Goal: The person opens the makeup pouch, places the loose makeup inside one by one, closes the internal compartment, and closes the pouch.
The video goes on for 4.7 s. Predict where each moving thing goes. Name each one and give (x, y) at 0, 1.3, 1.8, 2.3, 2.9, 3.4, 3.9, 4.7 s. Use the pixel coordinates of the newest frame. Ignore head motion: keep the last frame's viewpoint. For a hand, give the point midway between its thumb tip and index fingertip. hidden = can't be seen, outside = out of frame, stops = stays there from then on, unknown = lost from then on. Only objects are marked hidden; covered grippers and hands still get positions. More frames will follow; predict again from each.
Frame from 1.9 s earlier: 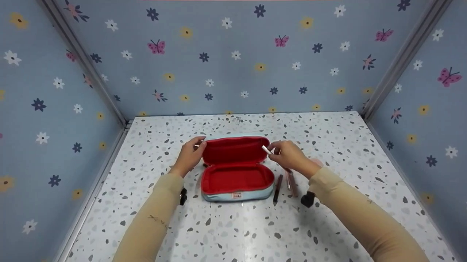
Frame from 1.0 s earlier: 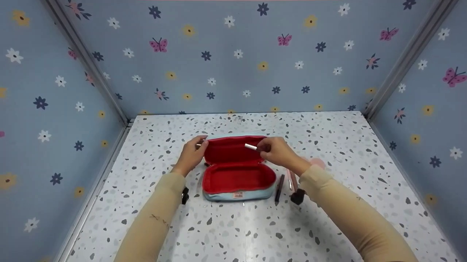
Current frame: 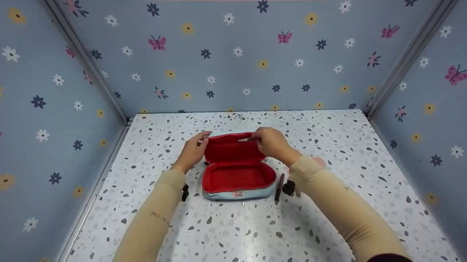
slim makeup pencil with white cap: (248, 139) (238, 141) (239, 148) (235, 151) (230, 155) stops
right hand: (250, 136) (242, 136) (241, 133) (241, 137) (242, 143) (243, 146) (245, 139) (268, 137)

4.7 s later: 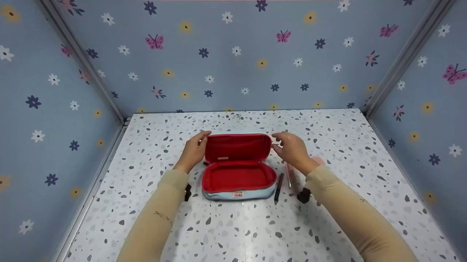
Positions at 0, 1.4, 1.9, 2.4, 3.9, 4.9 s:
peach makeup stick: (294, 182) (294, 182) (294, 180) (293, 178) (285, 155) (268, 143)
right hand: (267, 137) (284, 162) (286, 169) (286, 174) (279, 155) (265, 141)

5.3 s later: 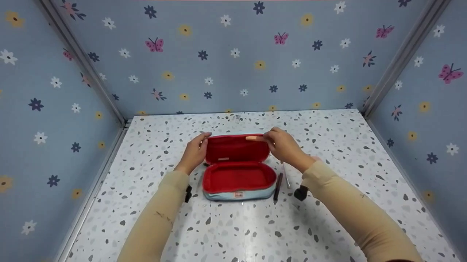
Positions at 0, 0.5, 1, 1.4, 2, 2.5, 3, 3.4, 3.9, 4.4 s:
peach makeup stick: (261, 139) (256, 139) (250, 143) (249, 143) (247, 144) (236, 145) (233, 148) (232, 150) (232, 156) (232, 156)
right hand: (258, 136) (255, 138) (246, 140) (247, 138) (250, 139) (244, 138) (239, 141) (239, 143) stops

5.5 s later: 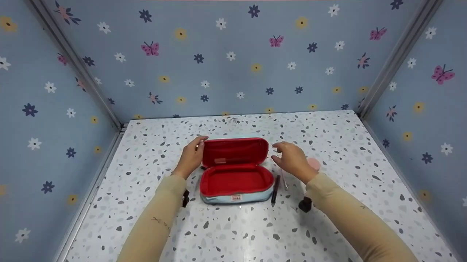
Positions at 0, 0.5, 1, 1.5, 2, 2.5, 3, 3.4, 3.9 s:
thin pink makeup brush: (284, 179) (284, 179) (284, 179) (284, 178) (283, 177) (283, 175) (278, 162) (273, 156) (261, 149)
right hand: (268, 148) (273, 155) (276, 167) (278, 177) (283, 179) (282, 175) (278, 165) (273, 158) (263, 149)

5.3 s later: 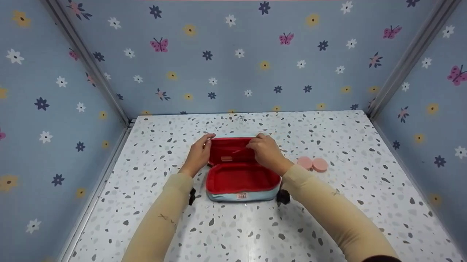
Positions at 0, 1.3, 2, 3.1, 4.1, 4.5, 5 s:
right hand: (245, 143) (238, 144) (239, 146) (250, 146) (273, 155) (277, 164) (279, 175)

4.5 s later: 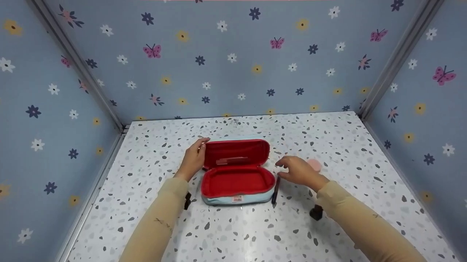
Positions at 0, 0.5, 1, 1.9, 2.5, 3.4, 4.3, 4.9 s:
brown makeup pencil with black cap: (276, 190) (276, 190) (277, 190) (277, 190) (276, 177) (268, 163) (257, 151) (251, 145)
right hand: (272, 167) (274, 177) (273, 181) (274, 182) (273, 172) (268, 161) (256, 150) (249, 141)

